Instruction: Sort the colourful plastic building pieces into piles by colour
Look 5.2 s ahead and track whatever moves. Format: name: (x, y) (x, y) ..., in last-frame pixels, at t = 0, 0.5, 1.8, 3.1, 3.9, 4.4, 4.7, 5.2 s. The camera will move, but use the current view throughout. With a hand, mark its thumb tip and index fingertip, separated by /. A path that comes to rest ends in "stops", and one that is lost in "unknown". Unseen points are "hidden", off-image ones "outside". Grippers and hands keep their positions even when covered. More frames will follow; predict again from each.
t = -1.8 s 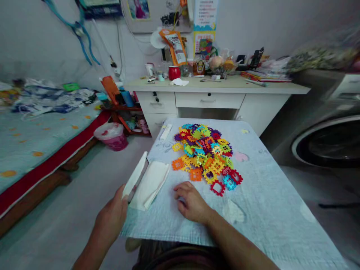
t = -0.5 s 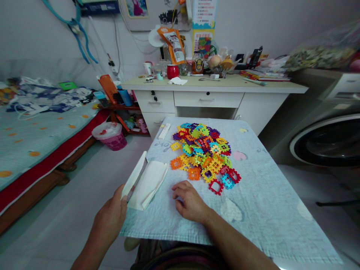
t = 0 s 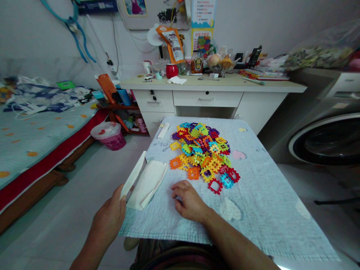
white folded paper towel: (135, 174) (136, 174) (148, 180) (149, 174) stops
yellow plastic building piece: hidden hidden (224, 141) (221, 137) (241, 131) (242, 129) stops
left hand: (124, 196)/(126, 186) (124, 196)/(125, 186) (132, 207)/(143, 203) (184, 146)/(184, 143) (181, 146)/(180, 143) (181, 148)/(182, 144) (182, 145)/(183, 142) (179, 146)/(179, 145)
right hand: (178, 205)/(172, 201) (178, 205)/(172, 201) (178, 205)/(172, 201) (217, 151)/(215, 146) (242, 134)/(244, 133) (242, 133)/(244, 130) (247, 137)/(246, 132) (225, 140)/(226, 137)

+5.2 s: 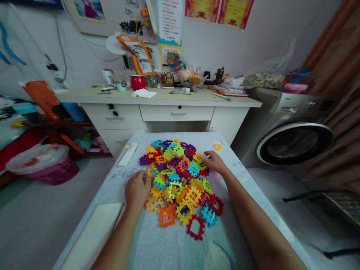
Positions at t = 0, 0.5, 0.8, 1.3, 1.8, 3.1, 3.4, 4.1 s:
yellow plastic building piece: (198, 157) (199, 156) (214, 147) (217, 144) (213, 143) hidden hidden hidden
yellow plastic building piece: hidden hidden (198, 157) (198, 157) (198, 157) (212, 142) stops
right hand: (203, 159)/(203, 154) (203, 156)/(204, 155) (214, 147)/(217, 147) (222, 150)/(221, 146) (217, 151)/(214, 146) (214, 145)/(217, 143) (209, 152)/(209, 150) (206, 166)/(205, 163)

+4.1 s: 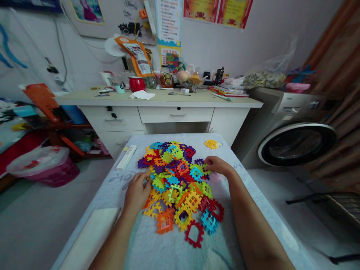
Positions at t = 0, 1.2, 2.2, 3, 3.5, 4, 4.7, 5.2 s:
lime green plastic building piece: (205, 169) (222, 159) (222, 159) hidden hidden hidden hidden hidden
lime green plastic building piece: hidden hidden hidden (204, 161) (218, 157) stops
purple plastic building piece: (199, 162) (199, 162) (199, 162) (199, 162) (199, 162) (200, 162) (207, 157) (200, 142)
right hand: (206, 169)/(204, 166) (223, 156)/(223, 154) (202, 174)/(199, 167) (208, 160)/(207, 159) (222, 155)/(223, 154) (201, 166)/(200, 158) (209, 158)/(210, 154) (200, 142)/(204, 140)

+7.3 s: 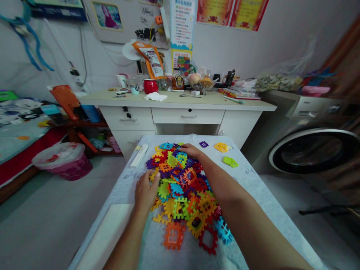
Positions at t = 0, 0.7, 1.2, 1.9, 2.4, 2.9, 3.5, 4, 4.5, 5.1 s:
purple plastic building piece: hidden (197, 159) (197, 159) (197, 159) (197, 159) (197, 159) (200, 160) (206, 153) (200, 146) (201, 146)

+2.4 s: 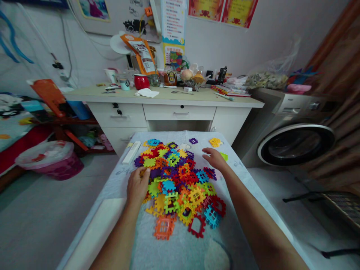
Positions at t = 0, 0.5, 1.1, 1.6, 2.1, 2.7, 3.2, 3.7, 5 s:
purple plastic building piece: (190, 154) (190, 154) (192, 155) (198, 148) (193, 142) (193, 141) (193, 141) hidden hidden
purple plastic building piece: (173, 146) (173, 146) (173, 146) (173, 146) (173, 146) (172, 145) (178, 144) hidden (195, 142)
right hand: (204, 156)/(202, 151) (192, 156)/(190, 150) (192, 157)/(194, 153) (194, 148)/(199, 148) (196, 142)/(196, 141) (175, 148)/(172, 143) (181, 145)/(180, 141) unknown

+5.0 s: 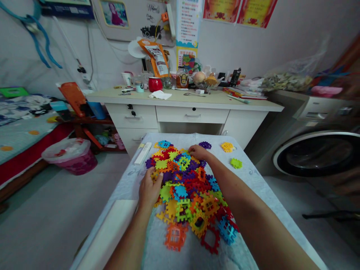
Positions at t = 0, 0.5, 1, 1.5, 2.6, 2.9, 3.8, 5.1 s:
lime green plastic building piece: (187, 151) (194, 150) (240, 165) stops
purple plastic building piece: hidden hidden (222, 180) (222, 180) (241, 177) (223, 162) (207, 146) (209, 148)
left hand: (160, 173)/(155, 168) (160, 173)/(155, 167) (165, 176)/(164, 170) (178, 183)/(178, 171) (182, 218)/(173, 193) (178, 212)/(170, 192) (174, 211)/(169, 192) (171, 208)/(168, 191)
right hand: (191, 155)/(188, 153) (196, 149)/(195, 148) (243, 163)/(246, 164) (246, 175)/(245, 168) (243, 184)/(241, 174) (225, 168)/(224, 162) (211, 151)/(211, 146) (255, 183)/(253, 181)

